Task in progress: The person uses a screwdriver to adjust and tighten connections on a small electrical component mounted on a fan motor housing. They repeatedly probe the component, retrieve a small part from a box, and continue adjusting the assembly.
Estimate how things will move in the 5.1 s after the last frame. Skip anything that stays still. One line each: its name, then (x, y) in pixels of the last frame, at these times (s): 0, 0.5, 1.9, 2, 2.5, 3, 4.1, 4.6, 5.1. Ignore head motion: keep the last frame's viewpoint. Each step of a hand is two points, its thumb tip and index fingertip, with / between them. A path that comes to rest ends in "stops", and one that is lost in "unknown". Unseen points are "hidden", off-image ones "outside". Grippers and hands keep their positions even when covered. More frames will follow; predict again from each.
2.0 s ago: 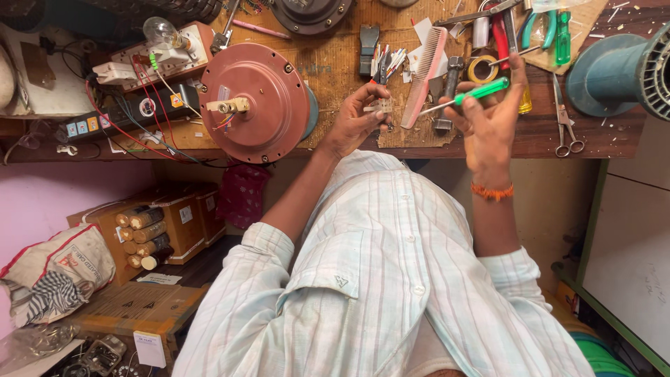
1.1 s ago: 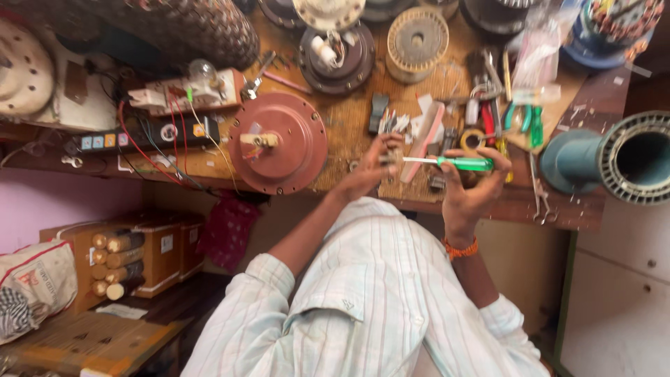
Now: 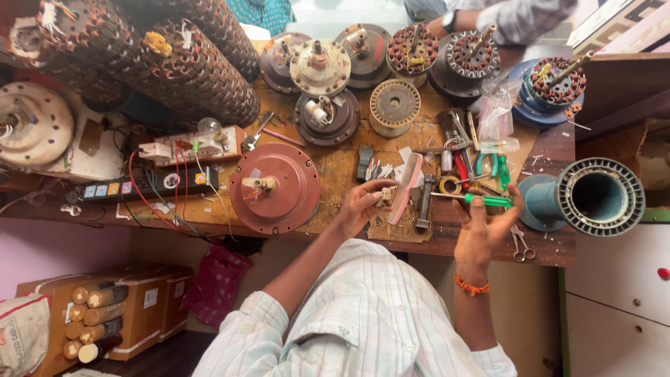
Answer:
green-handled screwdriver: (477, 199) (452, 206) (431, 218) (431, 219) (431, 219) (436, 221) (438, 219) (433, 221) (419, 207)
left hand: (379, 195)/(393, 183) (379, 210)/(390, 198) (383, 212)/(392, 200) (382, 212)/(392, 200) (384, 211)/(393, 199) (385, 212)/(395, 199) (388, 212)/(397, 197) (388, 211)/(398, 197) (381, 208)/(388, 197)
right hand: (478, 197)/(511, 184) (445, 206)/(473, 189) (420, 219)/(454, 211) (420, 220)/(453, 212) (419, 219)/(450, 213) (425, 221)/(459, 215) (427, 218)/(459, 214) (423, 219)/(451, 213) (417, 211)/(436, 186)

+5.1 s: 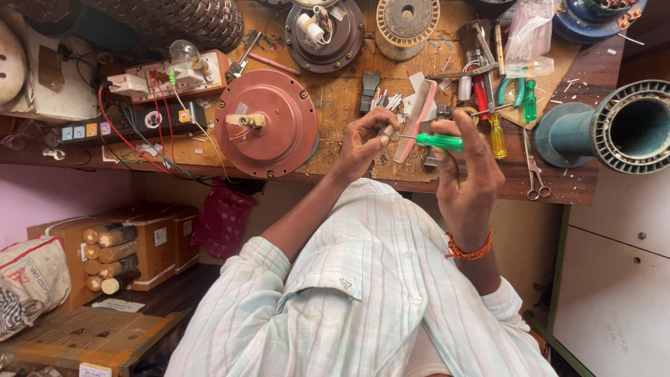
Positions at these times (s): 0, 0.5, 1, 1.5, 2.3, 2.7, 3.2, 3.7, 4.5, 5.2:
green-handled screwdriver: (432, 140) (415, 146) (429, 155) (448, 141) (509, 188) (465, 202) (413, 153) (413, 148) (414, 140) (416, 141)
left hand: (387, 142)/(395, 129) (380, 140)/(388, 127) (384, 146)/(395, 132) (394, 144)/(402, 128) (380, 134)/(388, 126) (393, 134)/(392, 121) (387, 140)/(384, 124) (384, 133)/(383, 118) (390, 134)/(394, 121) (394, 140)/(399, 130)
right hand: (430, 146)/(456, 115) (416, 162)/(431, 138) (422, 158)/(439, 141) (464, 149)/(476, 140) (530, 192)/(540, 186) (496, 168)/(480, 175) (394, 144)/(396, 137) (387, 145)/(391, 136) (394, 136)/(394, 134) (398, 141)/(396, 140)

